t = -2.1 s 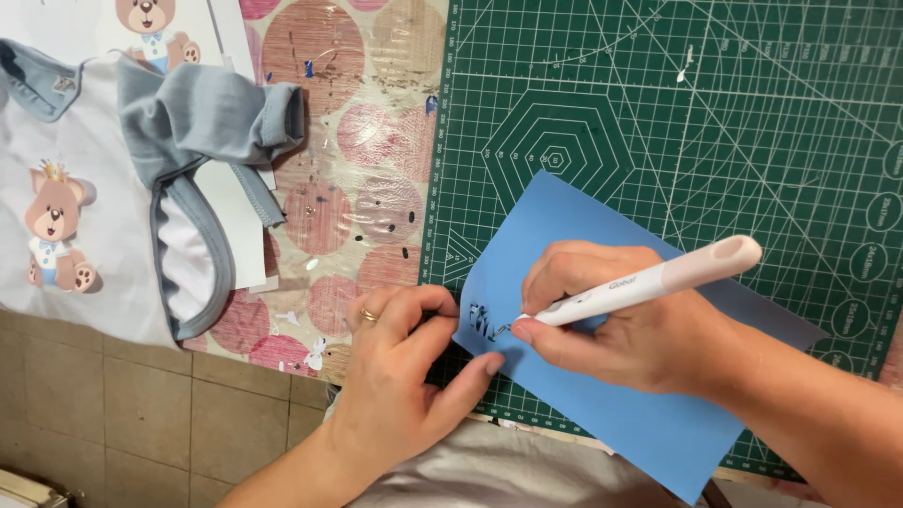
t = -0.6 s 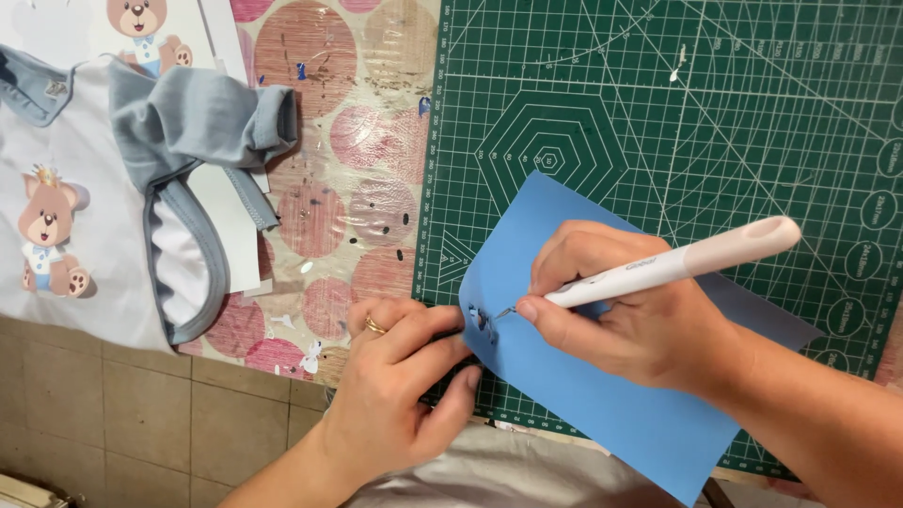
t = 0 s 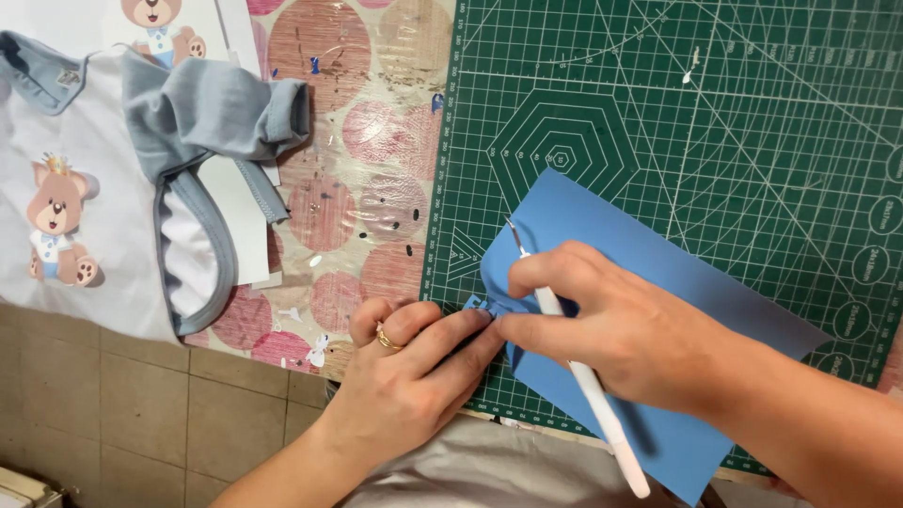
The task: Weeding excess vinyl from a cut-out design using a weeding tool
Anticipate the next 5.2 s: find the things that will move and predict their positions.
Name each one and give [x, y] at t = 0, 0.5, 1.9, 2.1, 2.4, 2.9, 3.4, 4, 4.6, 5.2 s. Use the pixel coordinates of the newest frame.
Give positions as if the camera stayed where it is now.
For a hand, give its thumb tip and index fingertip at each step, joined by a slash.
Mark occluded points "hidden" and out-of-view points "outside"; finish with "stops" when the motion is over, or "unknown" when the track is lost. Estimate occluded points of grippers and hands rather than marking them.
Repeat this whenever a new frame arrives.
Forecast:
white and pink weeding tool: [584, 373] [595, 373] [618, 382] [620, 382] [622, 380] [626, 379] [636, 383] [648, 386] [651, 382] [640, 381]
left hand: [484, 351]/[502, 328] [492, 350]/[498, 325] [494, 353]/[498, 329] [494, 353]/[498, 328] [494, 354]/[498, 328] [488, 354]/[508, 318] [493, 353]/[506, 319] [491, 355]/[505, 320] [485, 356]/[488, 310] [530, 407]/[491, 318]
right hand: [539, 324]/[508, 329] [545, 323]/[562, 340] [563, 328]/[585, 345] [564, 328]/[589, 346] [567, 325]/[592, 346] [572, 326]/[584, 344] [580, 327]/[603, 349] [592, 322]/[614, 348] [591, 320]/[613, 350] [556, 331]/[543, 340]

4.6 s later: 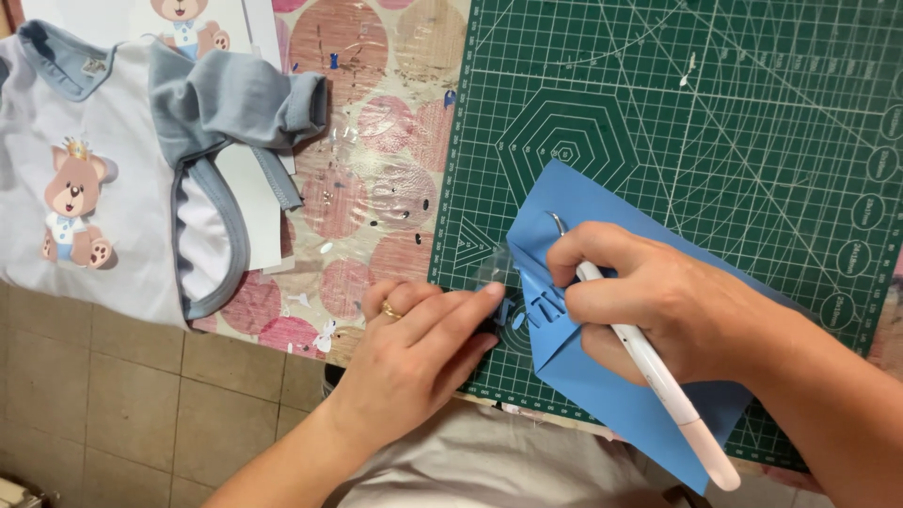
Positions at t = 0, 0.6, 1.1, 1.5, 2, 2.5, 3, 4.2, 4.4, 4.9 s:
white and pink weeding tool: [650, 360] [640, 356] [716, 328] [722, 323] [680, 331] [669, 328] [668, 330] [680, 332] [680, 332] [634, 388]
blue vinyl sheet: [649, 323] [643, 322] [628, 324] [607, 310] [607, 309] [608, 305] stops
left hand: [491, 337]/[496, 290] [534, 386]/[499, 297] [485, 327]/[463, 255] [465, 308]/[453, 247] [474, 310]/[476, 267] [465, 313]/[471, 273] [478, 317]/[477, 288] [489, 316]/[501, 274] [490, 315]/[506, 270] [486, 316]/[497, 265]
right hand: [593, 303]/[614, 329] [560, 311]/[548, 319] [600, 277]/[579, 225] [576, 302]/[576, 285] [545, 324]/[550, 318] [543, 324]/[549, 319] [544, 323]/[548, 320] [549, 313]/[565, 318] [548, 311]/[567, 316] [516, 361]/[521, 319]

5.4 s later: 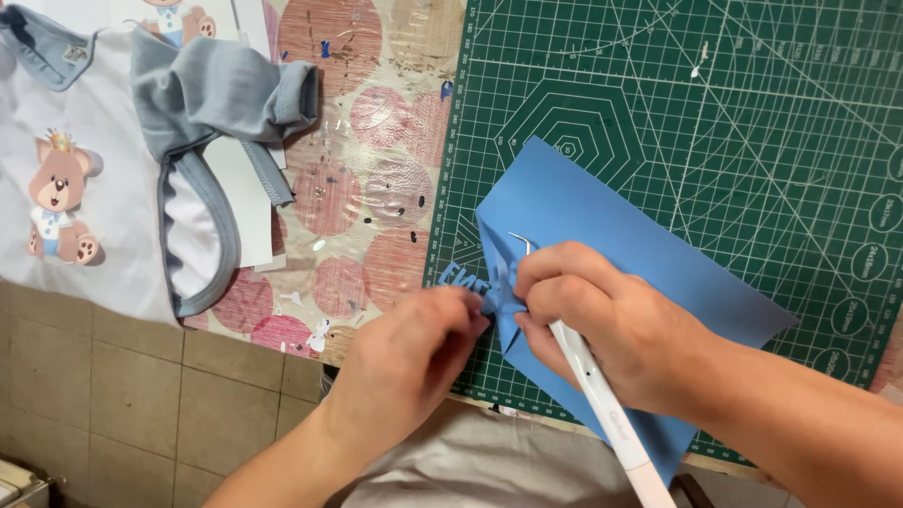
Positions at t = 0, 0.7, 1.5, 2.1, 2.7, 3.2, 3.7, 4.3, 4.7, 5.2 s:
white and pink weeding tool: [598, 392] [605, 388] [616, 386] [714, 377] [695, 272] [699, 276] [689, 290] [696, 290] [694, 312] [684, 321]
blue vinyl sheet: [618, 310] [619, 314] [621, 317] [601, 306] [579, 300] stops
left hand: [467, 333]/[473, 324] [475, 345]/[489, 332] [473, 346]/[490, 329] [526, 365]/[488, 314] [469, 314]/[454, 310] [462, 304]/[445, 320] [468, 305]/[440, 319] [464, 299]/[438, 322] [470, 303]/[447, 311] [474, 299]/[448, 306]
right hand: [526, 319]/[543, 314] [545, 308]/[553, 313] [568, 307]/[567, 312] [588, 313]/[610, 294] [543, 308]/[550, 295] [544, 301]/[557, 286] [540, 305]/[558, 304] [543, 302]/[556, 296] [550, 308]/[542, 302] [545, 308]/[545, 301]

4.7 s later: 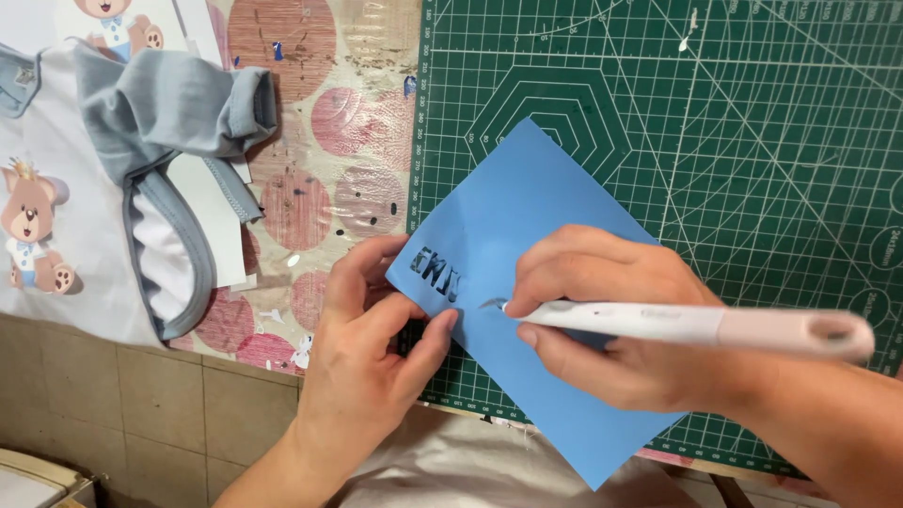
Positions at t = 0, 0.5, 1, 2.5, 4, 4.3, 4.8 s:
white and pink weeding tool: [683, 323] [672, 333] [670, 332] [669, 295] [670, 306] [670, 312] [675, 298]
left hand: [447, 316]/[425, 324] [453, 310]/[425, 319] [450, 311]/[422, 322] [463, 312]/[439, 309] [465, 292]/[450, 291] [473, 301]/[444, 318] [459, 309]/[428, 267]
right hand: [527, 323]/[517, 317] [523, 321]/[521, 315] [519, 328]/[513, 318] [519, 310]/[520, 302] stops

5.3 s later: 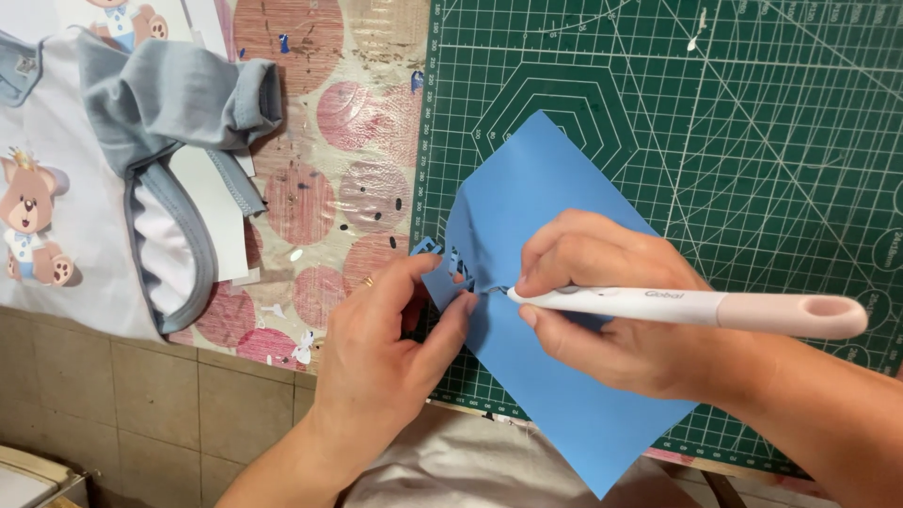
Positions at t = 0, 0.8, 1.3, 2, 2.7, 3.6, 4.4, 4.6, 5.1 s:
white and pink weeding tool: [680, 306] [685, 291] [680, 304] [681, 292] [677, 302] [687, 285] [579, 386] stops
blue vinyl sheet: [569, 301] [569, 298] [571, 299] [571, 302] [570, 298] [572, 298] [591, 294] [594, 297] [593, 306]
left hand: [467, 306]/[439, 266] [470, 308]/[439, 264] [478, 308]/[454, 268] [466, 303]/[445, 265] [478, 308]/[455, 269] [469, 315]/[451, 258] [477, 326]/[450, 329] [471, 326]/[443, 336] [453, 343]/[448, 332]
right hand: [525, 305]/[530, 299] [531, 304]/[532, 297] [528, 306]/[534, 301] [527, 307]/[531, 302] [528, 307]/[533, 304] [531, 301]/[535, 298] [494, 312]/[518, 300] [504, 298]/[524, 297] [508, 302]/[525, 301]

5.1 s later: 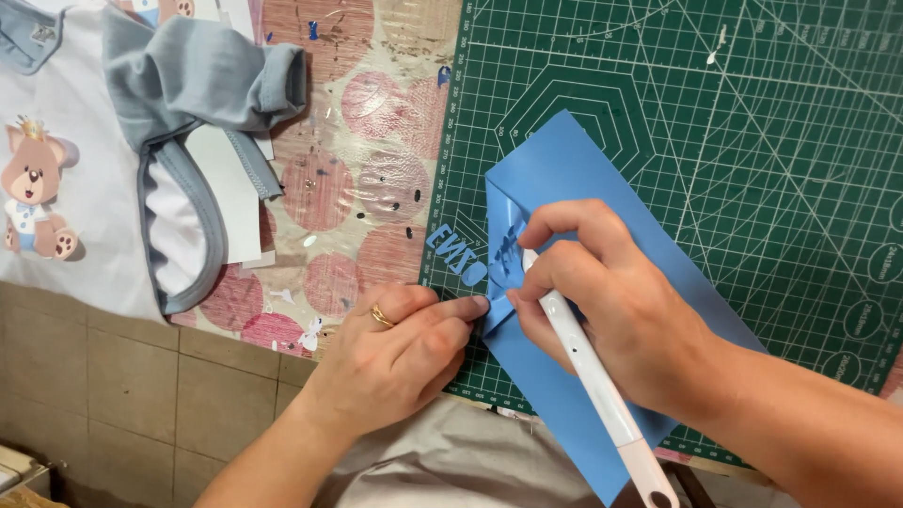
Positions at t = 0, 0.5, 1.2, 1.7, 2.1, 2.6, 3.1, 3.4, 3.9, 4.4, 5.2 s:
white and pink weeding tool: [595, 378] [597, 380] [610, 385] [620, 385] [629, 386] [721, 366] [711, 335] [700, 295] [664, 319] [651, 317] [676, 304]
blue vinyl sheet: [607, 303] [604, 305] [606, 309] [608, 312] [608, 313] [586, 314] [571, 298] [553, 288] [552, 289] [551, 287] [558, 293]
left hand: [467, 335]/[463, 323] [460, 329]/[460, 330] [460, 332]/[462, 328] [462, 331]/[461, 324] [482, 338]/[490, 296] [494, 333]/[479, 313] [468, 312]/[464, 309] [451, 299]/[454, 291] [450, 299]/[436, 307] [448, 298]/[449, 286] [451, 299]/[447, 295]
right hand: [523, 297]/[542, 296] [532, 289]/[548, 295] [553, 286]/[558, 297] [572, 294]/[562, 301] [558, 294]/[570, 307] [557, 303]/[604, 303] [555, 321]/[566, 302] [532, 308]/[546, 296] [516, 314]/[529, 299] [514, 318]/[518, 303] [526, 302]/[539, 295]

